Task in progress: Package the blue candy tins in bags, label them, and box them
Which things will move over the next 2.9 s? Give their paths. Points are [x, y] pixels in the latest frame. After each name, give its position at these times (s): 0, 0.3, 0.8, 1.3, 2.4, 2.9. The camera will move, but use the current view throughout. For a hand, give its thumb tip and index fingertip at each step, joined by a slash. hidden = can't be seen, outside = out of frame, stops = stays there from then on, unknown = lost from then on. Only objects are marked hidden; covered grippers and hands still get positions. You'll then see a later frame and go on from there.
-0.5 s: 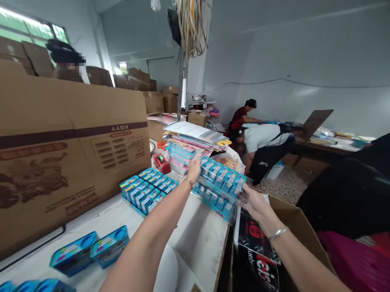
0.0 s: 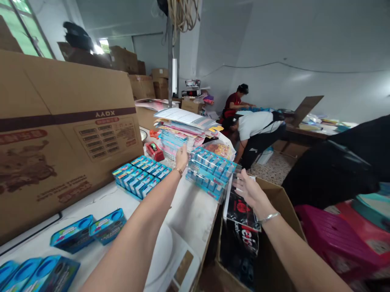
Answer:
right hand: [242, 169]/[234, 175] [238, 248]/[230, 244] unknown

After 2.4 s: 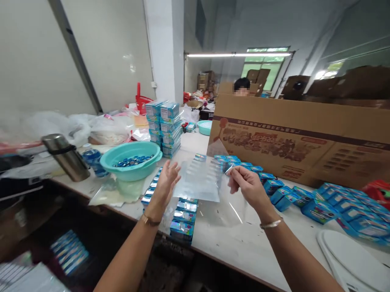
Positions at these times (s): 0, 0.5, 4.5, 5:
clear plastic bag: [219, 188] [211, 221] outside outside
left hand: [178, 170]/[168, 160] [169, 216]/[174, 195] [190, 279]/[192, 272] [161, 270]/[179, 272]
right hand: [231, 169]/[229, 176] [222, 212]/[218, 222] unknown

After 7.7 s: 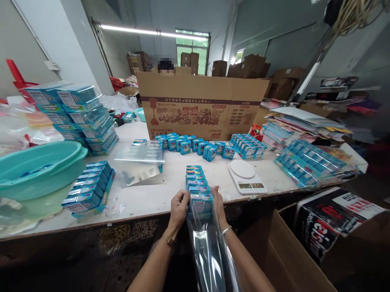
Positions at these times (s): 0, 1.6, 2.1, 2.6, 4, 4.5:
tray of blue candy tins: [198, 190] [194, 166] [198, 181] [195, 187] [203, 175] [329, 146]
clear plastic bag: [210, 243] [193, 161] [197, 174] [195, 176] [205, 171] [335, 137]
left hand: [190, 191]/[187, 200] [186, 156]/[190, 161] [186, 162]/[182, 155] [175, 150]/[184, 157] [194, 150]/[192, 158] [313, 114]/[301, 125]

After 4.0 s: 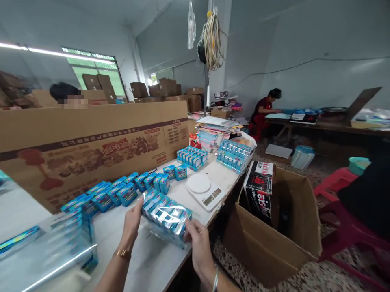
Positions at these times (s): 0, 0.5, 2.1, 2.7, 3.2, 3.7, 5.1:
tray of blue candy tins: [166, 215] [243, 135] hidden hidden hidden hidden [242, 139]
clear plastic bag: [168, 218] [243, 136] hidden hidden hidden hidden [242, 139]
tray of blue candy tins: outside outside outside outside outside outside [162, 234]
clear plastic bag: hidden hidden outside [52, 277] [43, 245] outside [197, 274]
left hand: [143, 197]/[143, 208] [225, 122]/[222, 131] unknown
right hand: [183, 221]/[186, 239] [261, 136]/[263, 145] [34, 285]/[51, 250] [85, 222]/[90, 216] [73, 206]/[71, 208] [1, 203]/outside [224, 266]/[216, 259]

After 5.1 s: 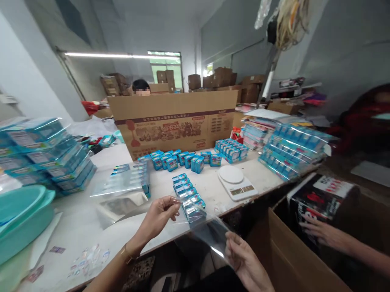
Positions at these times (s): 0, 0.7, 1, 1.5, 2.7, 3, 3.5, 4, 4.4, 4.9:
clear plastic bag: [207, 231] [198, 247] [210, 241] [206, 270] [197, 270] [216, 272] [203, 273] [222, 253] [213, 268] [218, 280]
left hand: [182, 204]/[180, 207] [168, 205]/[168, 211] [174, 199]/[174, 211] [185, 203]/[182, 211] [174, 209]/[182, 215] [184, 208]/[195, 208] [189, 223]/[200, 227] [187, 214]/[185, 215] [189, 220]/[188, 231] [188, 233]/[188, 247]
right hand: [231, 241]/[227, 236] [232, 237]/[230, 253] [234, 246]/[234, 254] [240, 199]/[222, 195] [217, 259]/[225, 271] [244, 220]/[227, 230] [221, 219]/[222, 226] [203, 200]/[207, 208] [208, 211]/[209, 221] [211, 217]/[210, 227]

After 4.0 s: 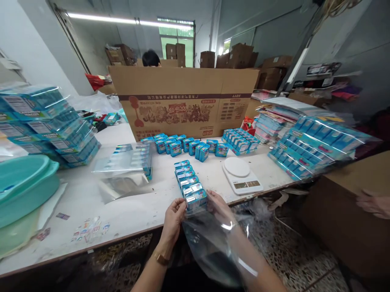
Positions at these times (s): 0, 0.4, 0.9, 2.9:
tray of blue candy tins: [190, 185] [190, 185] [190, 185] [181, 165]
clear plastic bag: [219, 243] [209, 256] [212, 268] [186, 154]
left hand: [187, 201]/[184, 201] [189, 208]/[186, 218] [187, 220]/[186, 232] [170, 155]/[171, 161]
right hand: [206, 190]/[208, 198] [209, 201]/[209, 210] [211, 207]/[209, 217] [182, 153]/[184, 159]

